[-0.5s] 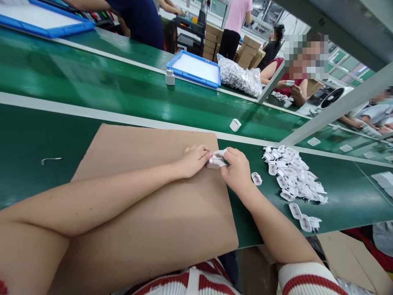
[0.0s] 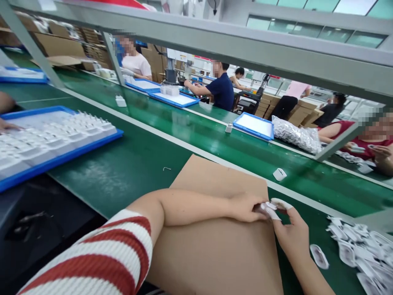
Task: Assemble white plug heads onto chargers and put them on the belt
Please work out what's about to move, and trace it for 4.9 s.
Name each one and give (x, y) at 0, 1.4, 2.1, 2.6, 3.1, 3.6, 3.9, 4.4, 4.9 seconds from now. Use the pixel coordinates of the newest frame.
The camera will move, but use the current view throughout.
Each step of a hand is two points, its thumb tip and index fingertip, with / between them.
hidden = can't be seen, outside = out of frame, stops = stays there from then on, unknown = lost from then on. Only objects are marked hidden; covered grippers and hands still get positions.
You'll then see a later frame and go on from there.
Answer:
white charger body: (264, 210) (336, 221) (364, 245) (251, 156) (200, 141) stops
white charger body: (279, 175) (279, 175) (279, 175) (279, 175) (261, 169) (307, 212) (282, 218) (271, 216) (265, 213)
white plug head: (270, 207) (341, 205) (380, 232) (256, 153) (202, 138) stops
white plug head: (319, 256) (319, 256) (319, 256) (308, 236) (294, 223) (286, 221) (279, 223) (282, 213) (269, 214)
left hand: (267, 219)/(271, 208) (280, 225)/(290, 200) (278, 213)/(272, 193) (235, 154)/(233, 146) (232, 163)/(238, 152) (259, 192)/(254, 188) (262, 213)/(253, 207) (266, 226)/(259, 218) (267, 225)/(259, 218)
right hand: (272, 211)/(275, 201) (281, 221)/(291, 203) (287, 226)/(290, 203) (315, 244)/(302, 231) (304, 236)/(292, 225) (291, 227)/(281, 215) (277, 223)/(274, 218) (282, 211)/(277, 202) (273, 216)/(265, 207)

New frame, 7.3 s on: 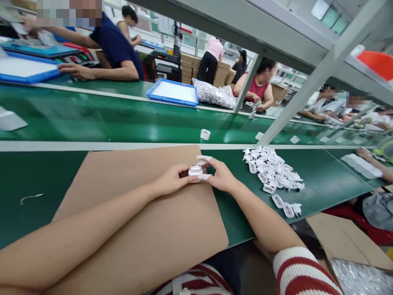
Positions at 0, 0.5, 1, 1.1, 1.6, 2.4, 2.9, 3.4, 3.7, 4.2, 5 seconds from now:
white charger body: (195, 173) (174, 133) (89, 131) stops
white charger body: (205, 134) (205, 134) (187, 134) (185, 133) (196, 174) (180, 175) (177, 178) (187, 179) (204, 178) (171, 132) (106, 129)
white charger body: (260, 136) (260, 136) (260, 136) (260, 136) (260, 136) (260, 136) (260, 136) (260, 136) (260, 136) (260, 136) (213, 142)
white plug head: (196, 169) (175, 128) (83, 124) stops
white plug head: hidden (249, 160) (215, 164) (209, 170) (219, 160) (171, 174) (171, 174) (186, 174) (205, 174) (171, 126) (100, 122)
white plug head: hidden hidden hidden hidden hidden hidden hidden hidden hidden (234, 157) (223, 155)
left hand: (199, 178)/(200, 173) (172, 134)/(169, 132) (187, 137)/(192, 125) (190, 136)/(192, 129) (199, 176)/(198, 170) (199, 179)/(193, 177) (193, 172)/(191, 182) (193, 175)/(198, 168) (199, 179)/(198, 176) (169, 135)/(167, 132) (208, 145)/(208, 141)
right hand: (201, 173)/(198, 156) (244, 160)/(242, 154) (220, 161)/(221, 154) (216, 163)/(216, 158) (212, 157)/(212, 157) (199, 172)/(196, 176) (199, 173)/(198, 175) (198, 175)/(194, 170) (228, 161)/(231, 153) (235, 161)/(232, 157) (225, 156)/(220, 150)

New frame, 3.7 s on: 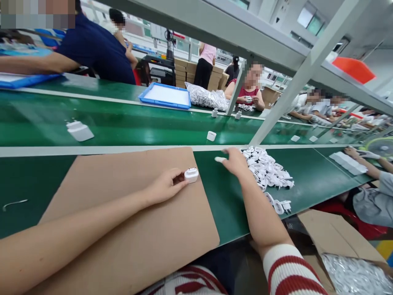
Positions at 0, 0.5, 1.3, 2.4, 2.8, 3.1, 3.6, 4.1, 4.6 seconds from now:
white charger body: (191, 176) (161, 133) (92, 132) stops
white charger body: (211, 136) (211, 136) (200, 142) (178, 174) (180, 177) (183, 176) (189, 159) (172, 132) (171, 130)
white plug head: (191, 172) (161, 128) (86, 125) stops
white plug head: hidden (227, 157) (216, 154) (181, 171) (182, 173) (185, 172) (189, 155) (172, 128) (161, 128)
white plug head: hidden hidden hidden hidden hidden hidden hidden (225, 153) (216, 157)
left hand: (190, 180)/(190, 177) (161, 137)/(159, 134) (199, 146)/(200, 143) (194, 179)/(188, 179) (185, 168)/(189, 178) (184, 170)/(189, 176) (188, 161)/(187, 155) (174, 137)/(167, 125) (175, 135)/(160, 118)
right hand: (220, 161)/(223, 154) (227, 161)/(224, 157) (216, 157)/(211, 151) (196, 173)/(188, 173) (201, 175)/(195, 177) (200, 175)/(191, 174) (220, 154)/(222, 145) (228, 155)/(225, 148) (217, 157)/(216, 158)

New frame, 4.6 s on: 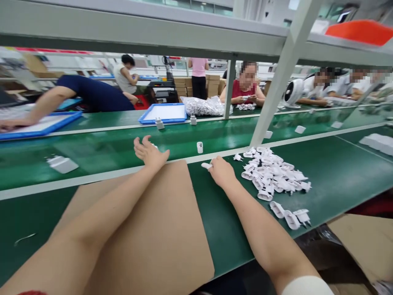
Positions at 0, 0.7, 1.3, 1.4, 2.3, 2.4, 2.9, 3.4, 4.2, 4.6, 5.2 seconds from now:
white charger body: (155, 147) (133, 155) (120, 157) (114, 158) (14, 178) (14, 178) (14, 178) (14, 178) (14, 178) hidden hidden
white charger body: (200, 147) (200, 147) (200, 147) (200, 147) (179, 179) (179, 183) (180, 187) (184, 187) (187, 176) hidden hidden
white charger body: (268, 134) (268, 134) (268, 134) (268, 134) (268, 134) (268, 134) (268, 134) (268, 134) (268, 134) (268, 134) (220, 150)
white plug head: (140, 148) (129, 150) (117, 151) (111, 152) (5, 174) (5, 174) (5, 174) (5, 174) (5, 174) hidden hidden
white plug head: (209, 166) (211, 170) (211, 167) (210, 165) (206, 165) (208, 169) (206, 180) (207, 179) (192, 171) hidden hidden
left hand: (168, 150)/(150, 136) (143, 155)/(144, 147) (133, 159)/(133, 148) unknown
right hand: (211, 167)/(210, 167) (212, 173)/(206, 170) (206, 176)/(206, 166) (207, 173)/(205, 163) (197, 169)/(196, 164) (194, 171)/(191, 165) (180, 183)/(177, 184) (188, 184)/(181, 187) (204, 168)/(205, 156) (221, 169)/(221, 166) (205, 173)/(204, 173)

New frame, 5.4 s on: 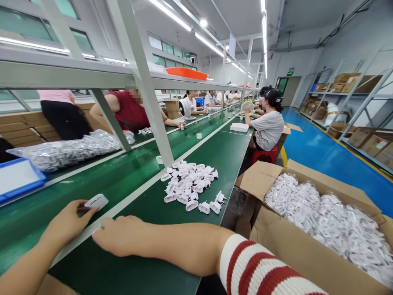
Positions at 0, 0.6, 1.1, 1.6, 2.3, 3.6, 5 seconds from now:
white charger body: (96, 202) (91, 255) (116, 247) (107, 251) (90, 266) outside hidden
white plug head: hidden (112, 212) outside outside outside outside hidden
left hand: (102, 202)/(92, 202) (67, 280)/(58, 278) outside/(69, 289) outside outside outside/(69, 276) (27, 255)/(23, 224)
right hand: (105, 240)/(104, 241) (112, 218)/(106, 204) (58, 271)/(48, 266) (61, 280)/(47, 292) (80, 267)/(66, 286) (80, 267)/(72, 284) (118, 212)/(112, 210)

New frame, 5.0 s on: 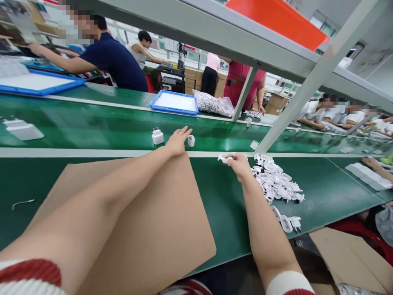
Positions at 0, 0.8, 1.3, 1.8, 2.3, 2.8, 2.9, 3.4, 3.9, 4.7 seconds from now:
white charger body: (191, 141) (183, 171) (177, 178) (177, 179) (178, 181) (181, 182) (183, 179) (173, 146) (163, 141) (163, 141)
white charger body: (254, 145) (254, 145) (254, 145) (254, 145) (254, 145) (254, 145) (254, 145) (254, 145) (254, 145) (187, 177)
white plug head: (223, 158) (205, 176) (184, 176) (184, 176) (183, 176) (184, 177) (184, 173) (174, 142) (162, 135) (162, 135)
white plug head: hidden (244, 174) (244, 174) (244, 174) (244, 174) (244, 174) (244, 174) (241, 176) (213, 165) (205, 168)
left hand: (185, 147)/(190, 133) (189, 174)/(184, 170) (188, 183)/(185, 181) (188, 183)/(186, 181) (183, 175)/(184, 183) (179, 172)/(185, 171) (182, 178)/(186, 169) (177, 151)/(173, 146) (194, 140)/(189, 128) (192, 179)/(198, 164)
right hand: (225, 162)/(222, 158) (204, 179)/(199, 175) (192, 178)/(186, 177) (197, 177)/(191, 177) (195, 176)/(189, 176) (187, 176)/(185, 174) (186, 177)/(184, 172) (237, 176)/(239, 170) (212, 168)/(216, 160) (202, 169)/(202, 161)

